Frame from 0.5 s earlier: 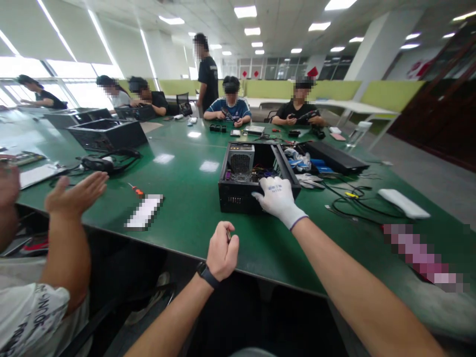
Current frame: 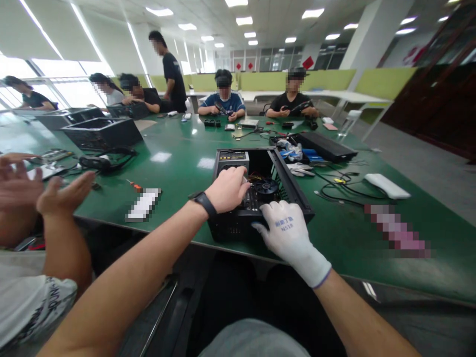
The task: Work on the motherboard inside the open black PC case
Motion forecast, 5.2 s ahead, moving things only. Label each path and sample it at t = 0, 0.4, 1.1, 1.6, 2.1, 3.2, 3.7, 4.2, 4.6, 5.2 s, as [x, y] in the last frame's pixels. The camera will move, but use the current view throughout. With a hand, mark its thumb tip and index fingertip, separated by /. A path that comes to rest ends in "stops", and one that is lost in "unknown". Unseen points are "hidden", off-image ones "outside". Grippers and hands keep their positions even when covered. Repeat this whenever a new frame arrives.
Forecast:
open black PC case: [258, 194] [262, 208] [262, 209] [262, 210] [262, 208] [262, 208] [261, 208] [261, 207] [257, 208] [257, 208]
left hand: [248, 185]/[248, 176] [246, 200]/[245, 196] [239, 213]/[242, 203] [236, 213]/[240, 202] [234, 212]/[238, 202] [235, 211]/[239, 200] [234, 211]/[238, 200] [235, 211]/[237, 202] [235, 211]/[238, 201] [238, 207]/[241, 201]
right hand: [256, 222]/[264, 214] [262, 248]/[269, 238] [262, 250]/[268, 240] [261, 250]/[268, 241] [262, 250]/[269, 241] [262, 250]/[268, 238] [262, 249]/[268, 240] [263, 253]/[267, 238] [318, 205]/[316, 187] [283, 172]/[286, 167]

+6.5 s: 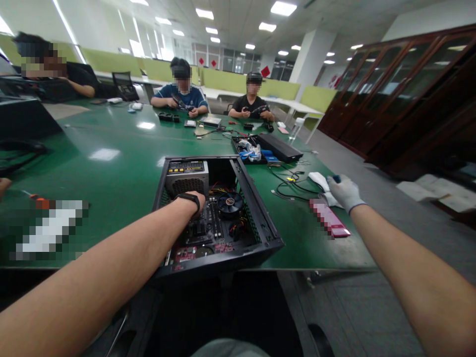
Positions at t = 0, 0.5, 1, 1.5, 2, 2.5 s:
loose white and grey work glove: [344, 189] [341, 203] stops

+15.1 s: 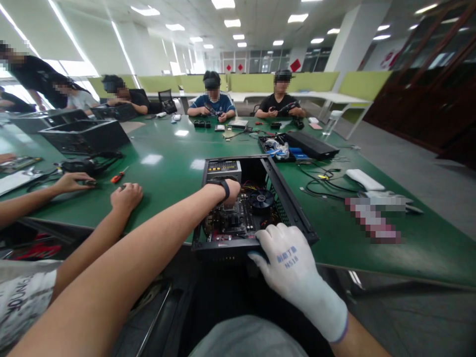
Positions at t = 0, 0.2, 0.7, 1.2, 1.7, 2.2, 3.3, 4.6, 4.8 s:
left hand: [232, 205]/[232, 200] [230, 213]/[232, 203] [225, 216]/[230, 203] [229, 218]/[231, 205] [226, 216]/[231, 204] [225, 215]/[229, 206] [229, 218]/[230, 205] [226, 217]/[228, 207] [225, 217]/[229, 206]

